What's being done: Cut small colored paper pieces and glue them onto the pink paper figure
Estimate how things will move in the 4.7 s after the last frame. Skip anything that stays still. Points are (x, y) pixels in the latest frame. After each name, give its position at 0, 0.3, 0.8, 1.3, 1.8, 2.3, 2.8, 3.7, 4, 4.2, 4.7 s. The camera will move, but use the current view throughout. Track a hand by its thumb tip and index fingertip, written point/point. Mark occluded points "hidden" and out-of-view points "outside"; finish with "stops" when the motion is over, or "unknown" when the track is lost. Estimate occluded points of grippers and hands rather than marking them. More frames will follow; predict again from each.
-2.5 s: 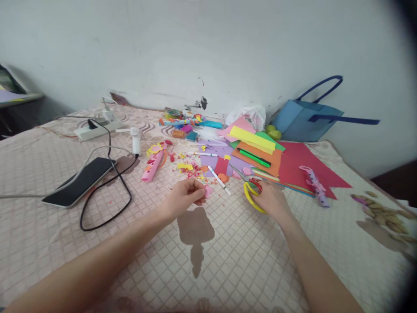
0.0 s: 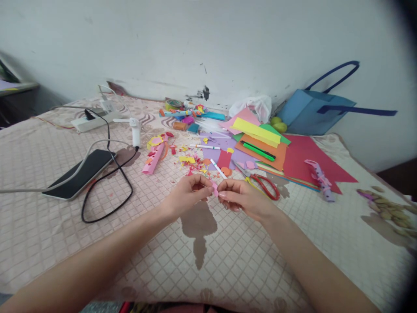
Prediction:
scissors with yellow and red handles: (251, 179) (251, 179) (251, 179) (251, 179) (251, 179) (251, 179) (251, 179) (260, 166) (241, 178) (236, 186) (235, 197)
small pink paper piece: (215, 190) (215, 189) (216, 191) (216, 191) (216, 192) (215, 190) (213, 188) (203, 172) (201, 169) stops
left hand: (215, 189)/(214, 191) (216, 190)/(214, 192) (215, 190)/(214, 192) (216, 191)/(213, 192) (217, 192)/(215, 193) (215, 191)/(212, 193) (217, 192)/(212, 196) (207, 175)/(202, 179) (205, 171)/(201, 175) stops
right hand: (219, 196)/(219, 196) (219, 195)/(219, 196) (219, 196)/(219, 197) (220, 197)/(219, 197) (219, 197)/(220, 198) (218, 192)/(221, 198) (230, 183)/(230, 187) (258, 174)/(260, 176) (235, 195)/(242, 191) (231, 201)/(239, 202) (231, 212)/(240, 213)

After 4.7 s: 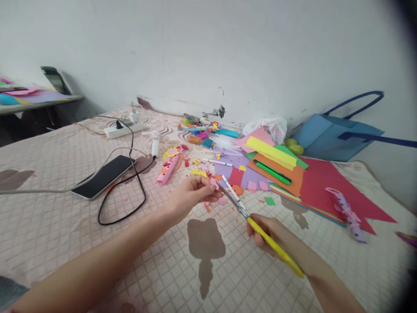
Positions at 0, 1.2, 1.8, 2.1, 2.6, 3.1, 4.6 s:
scissors with yellow and red handles: (250, 221) (251, 222) (251, 214) (239, 221) (232, 220) (232, 221) (266, 197)
right hand: (243, 236)/(253, 238) (251, 236)/(256, 241) (246, 227)/(250, 232) (232, 230)/(236, 237) (225, 232)/(233, 237) (224, 232)/(232, 239) (264, 203)/(272, 202)

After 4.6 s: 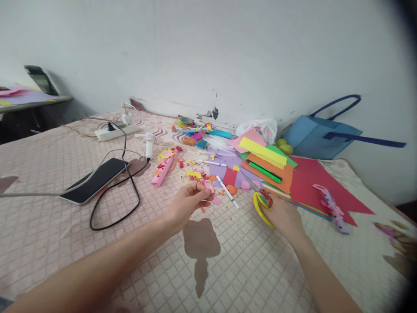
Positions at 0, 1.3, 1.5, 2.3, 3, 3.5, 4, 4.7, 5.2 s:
scissors with yellow and red handles: (258, 196) (265, 200) stops
small pink paper piece: (209, 188) (218, 200) (218, 201) (220, 201) (219, 201) (220, 201) (218, 203) (219, 204) (218, 207)
left hand: (213, 190)/(208, 195) (222, 202)/(216, 205) (222, 203)/(217, 206) (223, 204)/(217, 205) (218, 202)/(214, 202) (222, 205)/(219, 203) (220, 205)/(218, 202) (216, 208)/(219, 204) (220, 208)/(219, 203)
right hand: (257, 201)/(264, 200) (222, 202)/(224, 207) (221, 203)/(224, 208) (222, 205)/(224, 209) (226, 207)/(223, 208) (227, 207)/(225, 208) (223, 206)/(224, 210) stops

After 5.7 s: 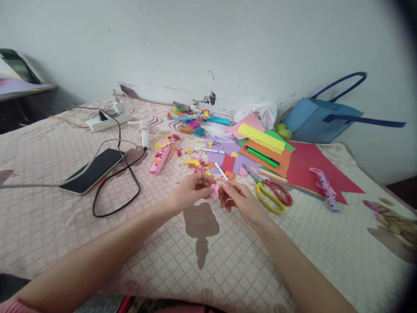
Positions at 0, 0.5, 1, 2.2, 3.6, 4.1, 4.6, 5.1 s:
scissors with yellow and red handles: (262, 183) (262, 183) (262, 183) (262, 183) (262, 183) (262, 183) (261, 184) (251, 182)
small pink paper piece: (214, 191) (198, 170) (198, 180) (200, 182) (208, 184) (205, 183) (201, 177) (202, 176)
left hand: (219, 191)/(217, 187) (202, 172)/(199, 169) (199, 181)/(197, 180) (199, 183)/(200, 178) (211, 186)/(208, 185) (210, 184)/(205, 184) (206, 176)/(201, 179) (207, 175)/(202, 179)
right hand: (221, 186)/(219, 195) (228, 181)/(228, 190) (224, 187)/(225, 193) (206, 182)/(204, 184) (209, 181)/(211, 188) (252, 172)/(255, 176) (262, 191)/(275, 191) unknown

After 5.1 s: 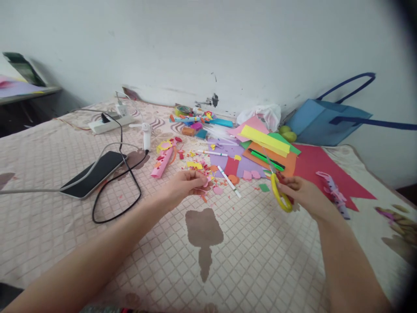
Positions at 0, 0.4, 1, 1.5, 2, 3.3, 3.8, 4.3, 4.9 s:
scissors with yellow and red handles: (258, 187) (244, 185) (228, 202) (229, 203) (230, 203) (230, 204) (232, 204) (236, 204) (236, 204)

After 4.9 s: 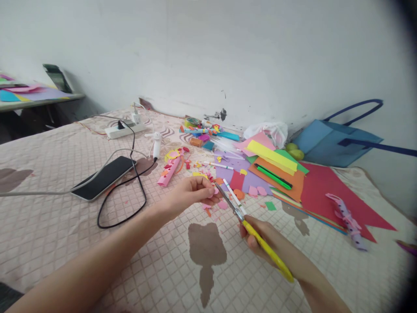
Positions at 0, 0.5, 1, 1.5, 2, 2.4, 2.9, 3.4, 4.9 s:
scissors with yellow and red handles: (245, 223) (246, 225) (246, 225) (250, 211) (256, 204) (261, 202) (256, 204) (274, 198) (283, 198)
small pink paper piece: (215, 190) (215, 192) (215, 192) (219, 200) (230, 218) (230, 216) (229, 217) (216, 198) (228, 211)
left hand: (217, 191)/(214, 195) (217, 193)/(214, 196) (217, 194)/(213, 197) (223, 201)/(217, 203) (232, 216)/(227, 221) (220, 203)/(217, 202) (232, 218)/(225, 224) (220, 196)/(214, 203) (229, 217)/(226, 211)
right hand: (240, 237)/(247, 240) (241, 240)/(248, 241) (244, 240)/(248, 242) (239, 225)/(247, 229) (232, 217)/(238, 217) (237, 215)/(241, 215) (234, 214)/(239, 215) (273, 204)/(278, 200) (230, 204)/(230, 215)

